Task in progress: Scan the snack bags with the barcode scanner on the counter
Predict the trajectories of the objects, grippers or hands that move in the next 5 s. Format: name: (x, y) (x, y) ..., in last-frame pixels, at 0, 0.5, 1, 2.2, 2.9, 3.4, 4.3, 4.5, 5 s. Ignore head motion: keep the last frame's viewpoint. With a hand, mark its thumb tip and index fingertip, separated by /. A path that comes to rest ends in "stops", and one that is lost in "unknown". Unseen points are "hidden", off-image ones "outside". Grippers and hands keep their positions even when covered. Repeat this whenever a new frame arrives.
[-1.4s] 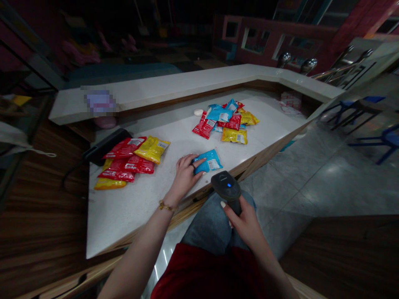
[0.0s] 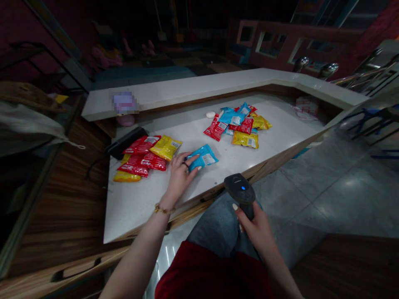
black handheld barcode scanner: (240, 190) (237, 190) (242, 190) (241, 191) (236, 191) (237, 191) (250, 185) (248, 187) (240, 182)
blue snack bag: (203, 158) (151, 145) (147, 142) stops
yellow snack bag: (246, 140) (246, 140) (246, 140) (222, 161) (221, 162) (221, 161) (219, 155) (219, 156) (177, 155)
left hand: (197, 166)/(198, 155) (153, 150)/(143, 139) (214, 158)/(215, 145) (216, 173)/(217, 158) (212, 172)/(215, 160) (211, 171)/(214, 159) (212, 171)/(214, 154) (211, 172)/(212, 157) (171, 175)/(174, 159)
right hand: (234, 206)/(236, 208) (232, 205)/(234, 207) (236, 204)/(236, 203) (236, 207)/(236, 203) (232, 207)/(232, 202) (233, 206)/(232, 201) (244, 202)/(250, 207) (243, 202)/(248, 207) (234, 198)/(241, 206)

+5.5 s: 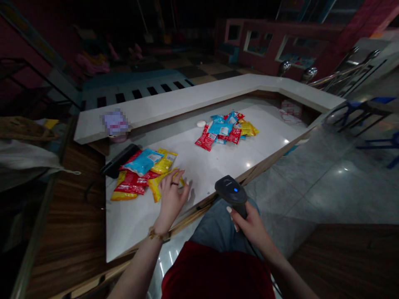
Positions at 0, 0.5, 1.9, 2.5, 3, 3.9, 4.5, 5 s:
red snack bag: (206, 139) (207, 138) (212, 168) (212, 168) (178, 156) (181, 157) stops
blue snack bag: (221, 127) (221, 127) (221, 127) (221, 127) (221, 127) (215, 164) stops
left hand: (185, 183)/(184, 171) (208, 147)/(202, 136) (208, 180)/(204, 164) (208, 180)/(204, 165) (187, 164)/(178, 150) (211, 173)/(210, 159) (212, 177)/(210, 164) (211, 177)/(210, 164)
right hand: (226, 208)/(232, 210) (229, 206)/(234, 209) (226, 205)/(226, 199) (227, 206)/(226, 201) (229, 204)/(228, 200) stops

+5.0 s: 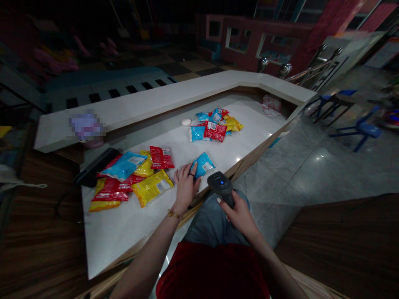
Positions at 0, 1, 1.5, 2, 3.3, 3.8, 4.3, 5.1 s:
blue snack bag: (203, 164) (202, 166) (149, 157) (147, 160) stops
red snack bag: (215, 131) (215, 131) (215, 131) (215, 131) (208, 165) (208, 165) stops
left hand: (199, 176)/(197, 163) (197, 176)/(196, 164) (153, 165)/(144, 156) (201, 153)/(201, 139) (209, 183)/(210, 166) (204, 175)/(197, 161) (202, 175)/(197, 159) (200, 175)/(197, 161)

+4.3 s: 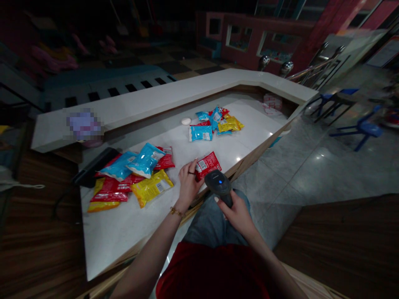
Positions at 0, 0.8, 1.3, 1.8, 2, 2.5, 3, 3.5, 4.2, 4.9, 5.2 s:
black handheld barcode scanner: (219, 185) (222, 185) (220, 185) (223, 184) (225, 185) (226, 186) (227, 186) (224, 186) stops
red snack bag: (208, 164) (204, 165) (170, 157) (174, 160) stops
blue snack bag: (201, 133) (201, 133) (201, 133) (202, 132) (205, 136) (204, 162) (208, 163) (207, 165) (207, 164) (165, 146) (165, 148)
left hand: (202, 175)/(197, 159) (200, 175)/(197, 161) (178, 165)/(173, 152) (203, 145)/(201, 132) (204, 148)/(201, 138) (206, 180)/(204, 165) (206, 171)/(202, 157) (202, 172)/(202, 160) (201, 173)/(201, 160) (169, 154)/(163, 144) (174, 154)/(166, 145)

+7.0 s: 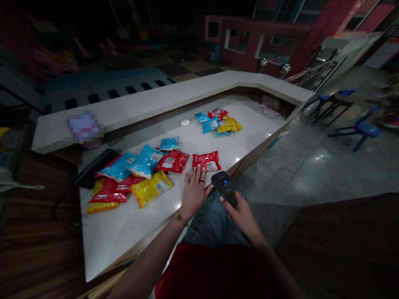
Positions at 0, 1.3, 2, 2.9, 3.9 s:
black handheld barcode scanner: (224, 185) (229, 185) (226, 184) (232, 175) (232, 181)
red snack bag: (206, 162) (208, 163) (175, 150) stops
blue snack bag: (210, 125) (210, 125) (210, 125) (211, 121) (210, 158)
left hand: (211, 185)/(205, 169) (204, 174)/(210, 165) (174, 160)/(176, 152) (208, 141)/(208, 129) (207, 178)/(208, 163)
right hand: (222, 199)/(221, 193) (224, 197)/(226, 198) (223, 196)/(224, 195) (227, 186)/(229, 189) (227, 194)/(230, 196)

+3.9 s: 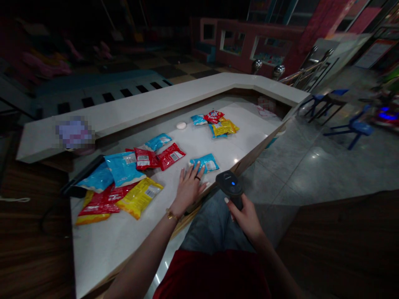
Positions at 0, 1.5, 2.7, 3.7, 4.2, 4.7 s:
black handheld barcode scanner: (229, 186) (223, 187) (232, 179) (230, 183) (226, 185) (220, 185)
blue snack bag: (206, 164) (205, 166) (160, 145) stops
yellow snack bag: (223, 128) (223, 128) (223, 128) (221, 143) (212, 163) (209, 164)
left hand: (205, 183)/(205, 167) (201, 174)/(200, 162) (220, 140)/(216, 128) (216, 152)/(214, 140) (205, 174)/(203, 156) (203, 176)/(199, 156)
right hand: (225, 199)/(228, 201) (221, 201)/(222, 198) (227, 191)/(228, 192) (227, 197)/(227, 195) (224, 200)/(224, 198) (218, 198)/(218, 193)

